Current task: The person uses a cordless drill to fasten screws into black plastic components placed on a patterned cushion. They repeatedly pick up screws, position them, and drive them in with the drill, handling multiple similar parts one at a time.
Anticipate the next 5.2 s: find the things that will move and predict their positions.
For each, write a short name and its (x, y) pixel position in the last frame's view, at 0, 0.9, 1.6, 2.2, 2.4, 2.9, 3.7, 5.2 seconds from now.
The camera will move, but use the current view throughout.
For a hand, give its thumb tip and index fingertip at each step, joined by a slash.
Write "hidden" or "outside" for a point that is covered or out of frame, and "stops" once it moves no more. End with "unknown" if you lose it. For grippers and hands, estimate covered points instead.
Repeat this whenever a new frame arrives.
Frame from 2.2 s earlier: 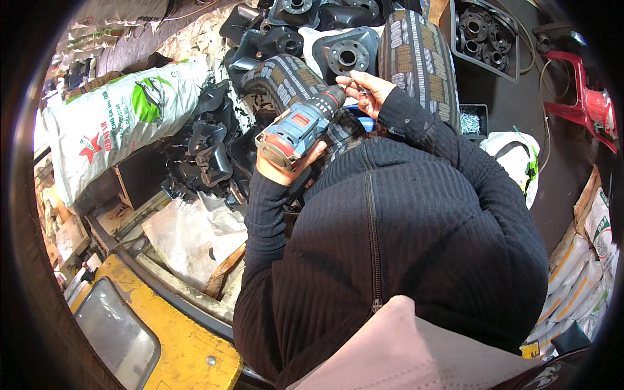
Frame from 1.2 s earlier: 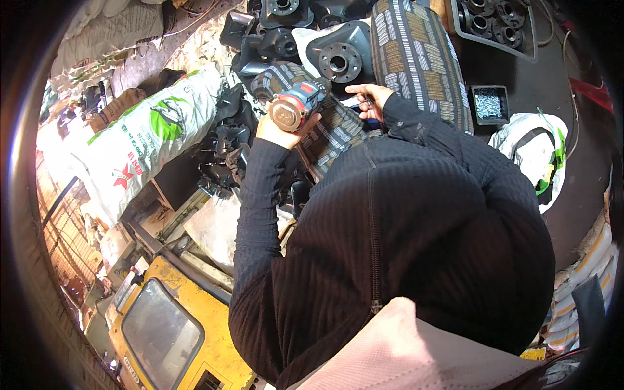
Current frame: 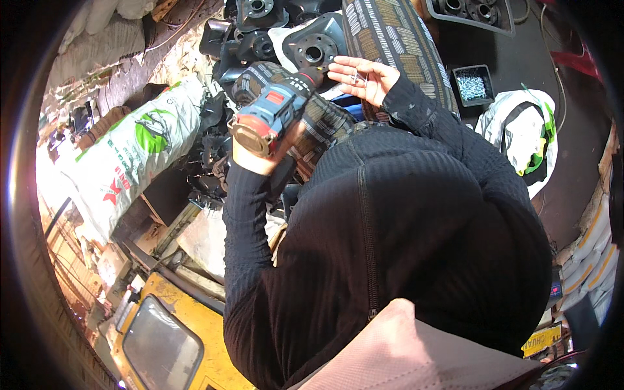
blue and red cordless drill: (273, 109) (295, 132) (259, 93) (261, 97) (270, 95) (275, 66) (283, 61) (314, 156)
left hand: (304, 127)/(294, 109) (315, 153)/(304, 137) (282, 112)/(270, 96) (286, 117)/(275, 97) (291, 114)/(280, 93) (296, 82)/(277, 57) (299, 78)/(286, 55) (295, 84)/(281, 84)
right hand: (360, 62)/(338, 61) (342, 78)/(330, 66) (324, 51)/(315, 59) (321, 52)/(317, 58) (319, 52)/(311, 58) (328, 71)/(328, 82) (327, 70)/(327, 80) outside

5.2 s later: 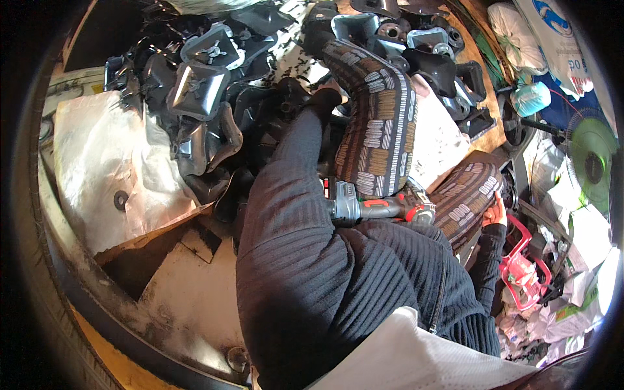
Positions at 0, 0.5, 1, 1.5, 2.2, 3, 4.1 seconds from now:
blue and red cordless drill: (382, 207) (382, 207) (382, 207) (382, 207) (382, 207) (382, 207) (403, 207)
black square plastic housing: (291, 97) (295, 102) (277, 115) (406, 113) (421, 129) (435, 146) (434, 149)
round black flange with holes: hidden hidden (502, 191) (502, 188) (497, 182) (449, 152) (441, 146)
left hand: (348, 99)/(333, 81) (319, 142)/(316, 133) (263, 127)/(254, 119) (430, 90)/(415, 71) (390, 134)/(386, 122) (435, 142)/(431, 126) (386, 207)/(407, 177)
right hand: (503, 198)/(497, 192) (500, 209)/(500, 193) (480, 221)/(478, 225) (493, 192)/(497, 196) (489, 189)/(495, 190) (440, 168)/(445, 156) (464, 151)/(456, 143)

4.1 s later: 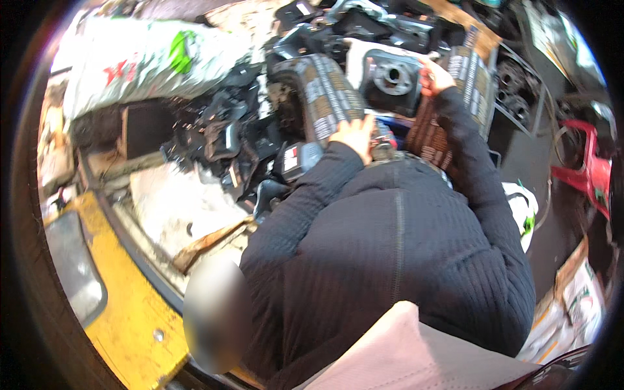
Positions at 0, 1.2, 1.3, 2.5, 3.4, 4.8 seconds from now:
blue and red cordless drill: (375, 144) (344, 111) (341, 112) (336, 71) (346, 46) (341, 55)
round black flange with holes: (393, 75) (399, 75) (399, 75) (385, 82) (377, 75) (382, 77)
left hand: (366, 154)/(367, 117) (353, 138)/(349, 120) (350, 139)/(348, 120) (350, 94)/(344, 65) (358, 69)/(352, 51) (354, 78)/(352, 57)
right hand: (421, 64)/(414, 64) (416, 97)/(404, 96) (415, 97)/(401, 98) (392, 72)/(402, 69) (391, 63)/(394, 71) (404, 72)/(408, 68)

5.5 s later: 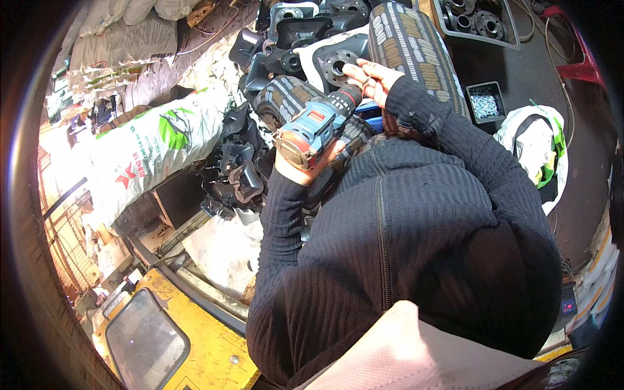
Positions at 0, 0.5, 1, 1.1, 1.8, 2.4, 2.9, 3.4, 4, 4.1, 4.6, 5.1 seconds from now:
blue and red cordless drill: (315, 125) (322, 137) (311, 132) (307, 121) (313, 84) (324, 91) (316, 102) (312, 95) (281, 106) (280, 109) stops
black square plastic housing: (340, 58) (340, 58) (340, 58) (340, 58) (341, 56) (341, 58) (340, 59) (338, 57) (340, 68) (337, 67) stops
left hand: (341, 146)/(329, 126) (341, 156)/(339, 126) (330, 146)/(323, 130) (329, 138)/(321, 122) (329, 104)/(318, 82) (333, 109)/(326, 84) (334, 120)/(314, 98) (333, 115)/(323, 93) (306, 118)/(290, 101) (306, 122)/(290, 103) (299, 126)/(287, 111) (301, 123)/(290, 110)
right hand: (365, 66)/(357, 64) (357, 73)/(349, 73) (360, 82)/(357, 87) (358, 91)/(358, 95) (350, 86)/(354, 88) (348, 87)/(352, 90) (346, 88)/(351, 93) (360, 83)/(356, 72) (350, 59)/(361, 59) (350, 58)/(359, 62) (349, 58)/(348, 51) (346, 57)/(345, 53)

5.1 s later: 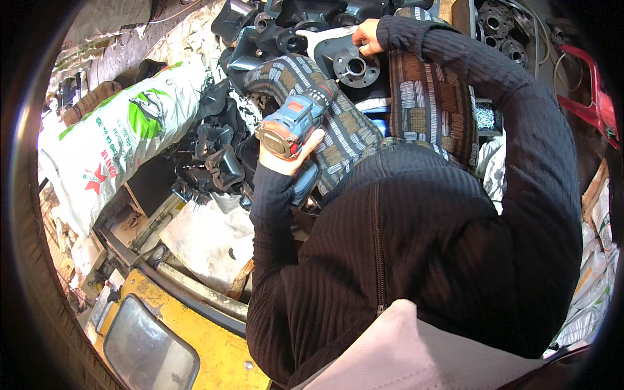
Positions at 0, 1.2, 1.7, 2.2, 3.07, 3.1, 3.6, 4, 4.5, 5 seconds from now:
blue and red cordless drill: (295, 120) (292, 125) (298, 111) (320, 77) (329, 68) (331, 69) (338, 147) (335, 155) (307, 119) (312, 103)
left hand: (320, 136)/(306, 116) (319, 142)/(299, 118) (327, 129)/(307, 105) (344, 100)/(319, 72) (350, 90)/(331, 60) (350, 89)/(330, 59) (361, 165)/(352, 146) (357, 172)/(348, 146) (333, 140)/(297, 111) (335, 129)/(308, 95)
right hand: (363, 53)/(361, 46) (353, 77)/(344, 47) (372, 74)/(381, 49) (365, 80)/(365, 77) (385, 88)/(374, 86) (390, 88)/(378, 86) (391, 86)/(386, 83) (384, 87)/(372, 87) (378, 94)/(371, 92) (483, 112)/(490, 109)

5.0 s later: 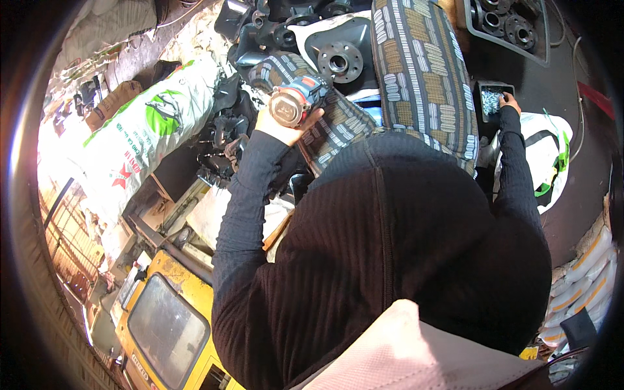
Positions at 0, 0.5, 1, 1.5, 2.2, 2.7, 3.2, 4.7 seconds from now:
blue and red cordless drill: (297, 99) (293, 100) (290, 144) (297, 143) (305, 158) (305, 160) (312, 98) (348, 149)
small silver screws: hidden hidden hidden (510, 93) (390, 89) (378, 94) hidden hidden
left hand: (320, 122)/(294, 92) (315, 114)/(300, 93) (320, 157)/(294, 132) (328, 155)/(304, 132) (334, 184)/(318, 157) (330, 181)/(315, 155) (331, 117)/(316, 92) (353, 170)/(334, 136)
right hand: (496, 96)/(505, 92) (491, 96)/(495, 98) (485, 96)/(491, 94) (503, 94)/(507, 90) (399, 88)/(383, 66) (385, 89)/(368, 67) (374, 70)/(363, 73) (352, 50)/(363, 43)

